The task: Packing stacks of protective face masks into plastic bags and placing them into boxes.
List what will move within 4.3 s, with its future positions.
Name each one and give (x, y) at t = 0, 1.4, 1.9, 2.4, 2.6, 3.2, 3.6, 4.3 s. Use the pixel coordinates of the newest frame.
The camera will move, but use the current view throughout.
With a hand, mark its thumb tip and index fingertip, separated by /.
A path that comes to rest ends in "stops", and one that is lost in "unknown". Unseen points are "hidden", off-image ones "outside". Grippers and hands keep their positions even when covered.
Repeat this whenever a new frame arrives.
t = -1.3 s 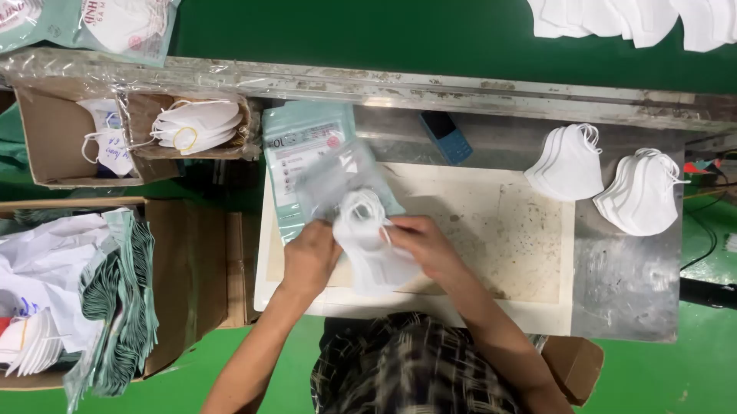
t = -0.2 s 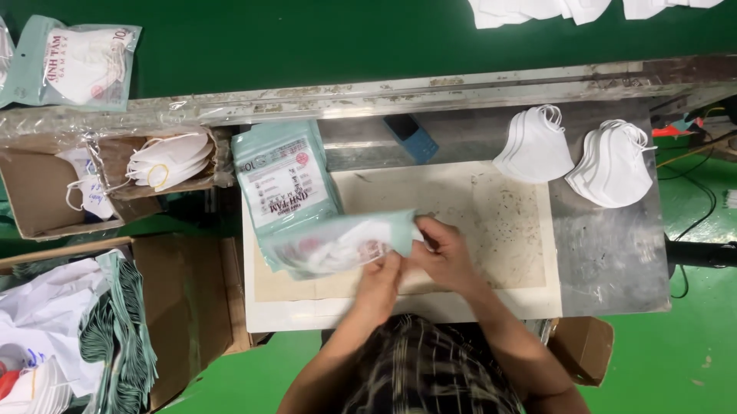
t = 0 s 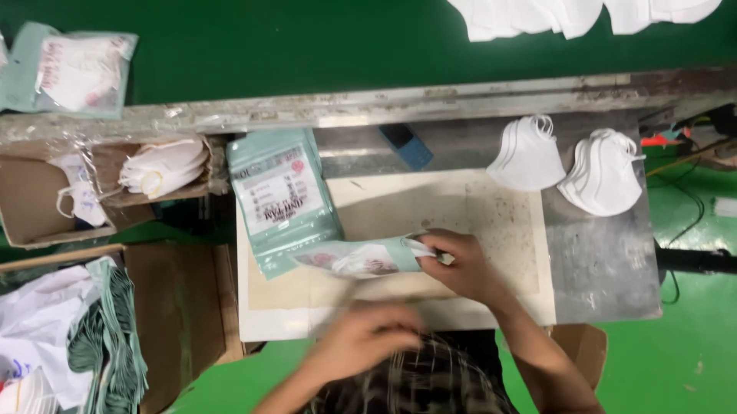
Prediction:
teal plastic mask bag: (363, 258) (203, 105) hidden hidden hidden hidden hidden hidden
stack of white masks: (375, 258) (196, 107) hidden hidden hidden hidden hidden hidden
stack of white masks: (602, 176) (618, 175) (620, 190) (433, 256) (424, 254) (374, 226) (378, 229) (381, 258)
left hand: (418, 346)/(419, 318) (125, 140)/(140, 110) (422, 218)/(427, 213) (421, 261)/(424, 230) (422, 262)/(415, 218) (353, 241)/(344, 223) (364, 253)/(359, 233) (365, 279)/(362, 243)
right hand: (419, 258)/(413, 246) (571, 207)/(631, 177) (619, 221)/(626, 211) (453, 254)/(467, 206) (434, 255)/(451, 203) (473, 216)/(477, 189) (393, 242)/(409, 186) (409, 239)/(381, 215)

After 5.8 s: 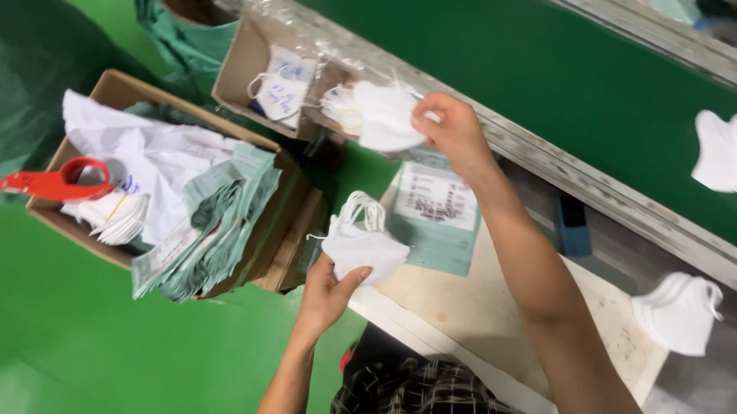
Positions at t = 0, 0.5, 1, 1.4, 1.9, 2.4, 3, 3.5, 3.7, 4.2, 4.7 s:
stack of white masks: (365, 246) (376, 229) (379, 260) (411, 286) (381, 263) (351, 235) (448, 258) (536, 297) (550, 297) (540, 282) (483, 283)
white face mask: (388, 117) (353, 101) (353, 101) (353, 101) (353, 101) hidden hidden hidden hidden hidden hidden
white face mask: hidden hidden hidden (417, 263) (385, 216) (347, 100) (362, 86) stops
left hand: (366, 272)/(360, 245) (353, 252)/(357, 229) (390, 272)/(382, 260) (404, 305)/(406, 271) (377, 274)/(373, 242) (352, 257)/(345, 232) (433, 280)/(434, 253) (511, 343)/(529, 277) (506, 308)/(506, 286) (493, 272)/(510, 253) (479, 286)/(496, 268)
right hand: (416, 117)/(419, 107) (368, 259)/(361, 220) (379, 267)/(380, 251) (417, 174)/(416, 182) (414, 228)/(414, 221) (342, 134)/(349, 67) (457, 282)/(472, 223) (517, 318)/(574, 281) (545, 335)/(599, 300) (598, 343)/(581, 294) (519, 331)/(513, 300)

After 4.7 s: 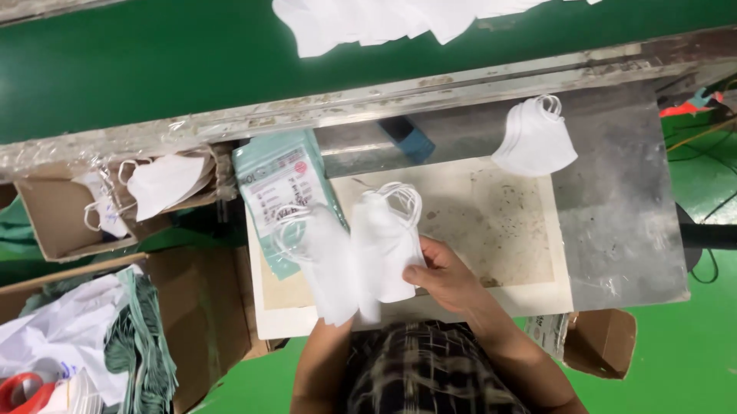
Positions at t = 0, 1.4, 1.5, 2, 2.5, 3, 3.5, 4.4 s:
stack of white masks: (359, 255) (413, 222) (412, 231) (409, 223) (403, 229) (403, 236) (386, 228) (399, 228)
small bunch of white masks: (536, 140) (536, 140) (536, 140) (532, 141) (418, 229) (408, 240) hidden hidden
left hand: (364, 257)/(367, 232) (399, 238)/(397, 216) (408, 253)/(403, 220) (405, 234)/(403, 215) (402, 237)/(388, 215) (396, 237)/(388, 214) (370, 214)/(393, 202) (369, 223)/(389, 212)
right hand: (403, 271)/(389, 249) (429, 245)/(431, 213) (434, 241)/(430, 224) (520, 171)/(534, 151) (415, 269)/(420, 236) (436, 247)/(442, 185) (403, 248)/(430, 185) (432, 237)/(437, 193)

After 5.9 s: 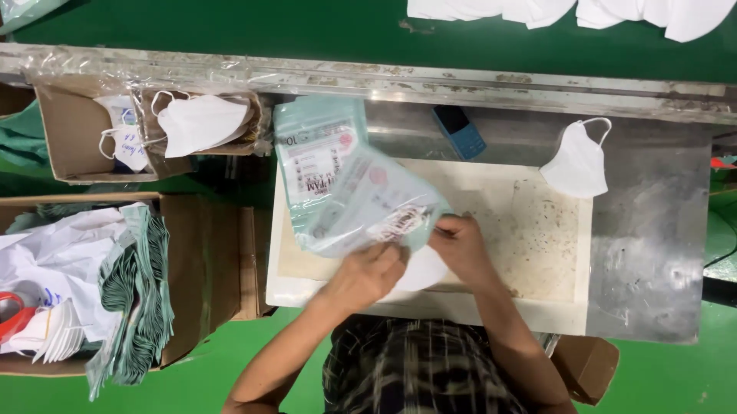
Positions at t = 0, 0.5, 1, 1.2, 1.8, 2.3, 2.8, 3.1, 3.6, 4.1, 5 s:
stack of white masks: (411, 251) (404, 218) (401, 239) (400, 268) (408, 246) (394, 225) outside stops
teal plastic mask bag: (374, 205) (323, 200) (388, 237) (403, 260) (402, 241) (391, 220) outside stops
stack of white masks: hidden hidden hidden hidden outside outside outside outside (485, 170) (458, 223) (395, 317)
left hand: (396, 259)/(396, 257) (386, 230)/(378, 207) (427, 326)/(427, 311) (405, 254)/(404, 247) (405, 247)/(397, 216) (355, 197)/(362, 196) (319, 40)/(331, 33) outside (456, 165)/(471, 93) (447, 259)/(456, 185) (407, 284)/(408, 267)
right hand: (421, 234)/(417, 229) (431, 217)/(455, 179) (441, 248)/(432, 226) (421, 268)/(420, 267) (447, 231)/(450, 228) (436, 214)/(444, 182) (534, 101)/(549, 67) (511, 41)/(525, 15) (537, 160)/(560, 100) (463, 238)/(501, 186) (534, 214)/(519, 190)

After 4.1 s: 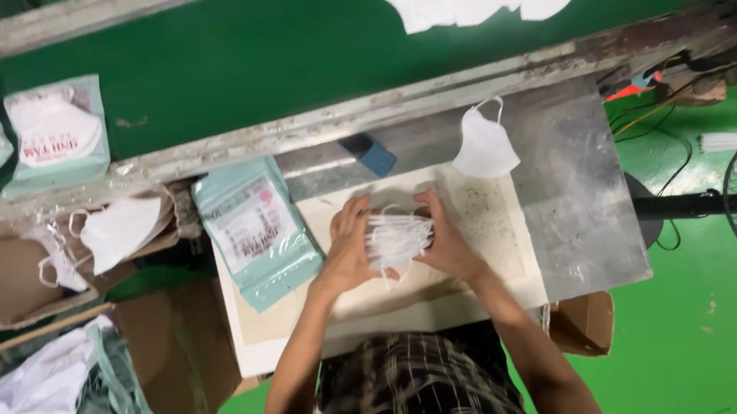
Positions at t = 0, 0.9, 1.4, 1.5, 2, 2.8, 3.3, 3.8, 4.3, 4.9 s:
teal plastic mask bag: (256, 232) (256, 232) (256, 232) (256, 232) (245, 225) (283, 239) (305, 223) (303, 268) (349, 294) (340, 289)
stack of white masks: (397, 238) (354, 361) (388, 233) (382, 255) (374, 252) (342, 275) (352, 270) (326, 267) (345, 311) (331, 305)
left hand: (395, 279)/(376, 208) (351, 326)/(347, 310) (371, 252)/(354, 231) (365, 262)/(358, 227) (285, 267)/(285, 256) (286, 270)/(280, 270) (349, 276)/(338, 251) (358, 272)/(350, 254) (352, 292)/(356, 286) (310, 275)/(309, 272)
right hand: (403, 254)/(421, 192) (458, 210)/(441, 188) (406, 248)/(394, 225) (404, 267)/(386, 232) (388, 240)/(382, 231) (348, 253)/(347, 241) (362, 249)/(358, 237) (366, 258)/(357, 239) (371, 292)/(365, 290) (387, 252)/(386, 242)

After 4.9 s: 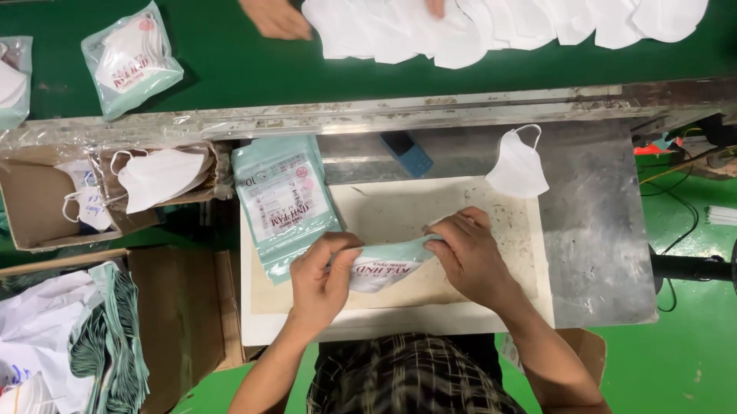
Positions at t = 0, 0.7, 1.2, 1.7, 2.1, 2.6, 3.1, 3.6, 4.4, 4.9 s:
teal plastic mask bag: (386, 265) (252, 113) (251, 34) stops
stack of white masks: (380, 275) (272, 128) (270, 34) stops
stack of white masks: hidden (529, 12) (529, 12) outside (464, 186) (411, 216) (416, 233) (411, 258) (382, 282) (414, 233)
left hand: (355, 249)/(354, 246) (206, 140)/(181, 127) (478, 33)/(446, 7) outside (465, 181)/(458, 132) (411, 221)/(408, 201) (408, 245)/(409, 227) (416, 267)/(412, 223) (404, 285)/(405, 259) (399, 256)/(386, 226)
right hand: (428, 243)/(428, 234) (482, 222)/(491, 193) (601, 63)/(620, 37) (554, 46)/(564, 20) (525, 190)/(542, 121) (477, 233)/(517, 194) (467, 250)/(472, 237) (428, 273)/(450, 213) (491, 220)/(469, 192) (425, 249)/(448, 190)

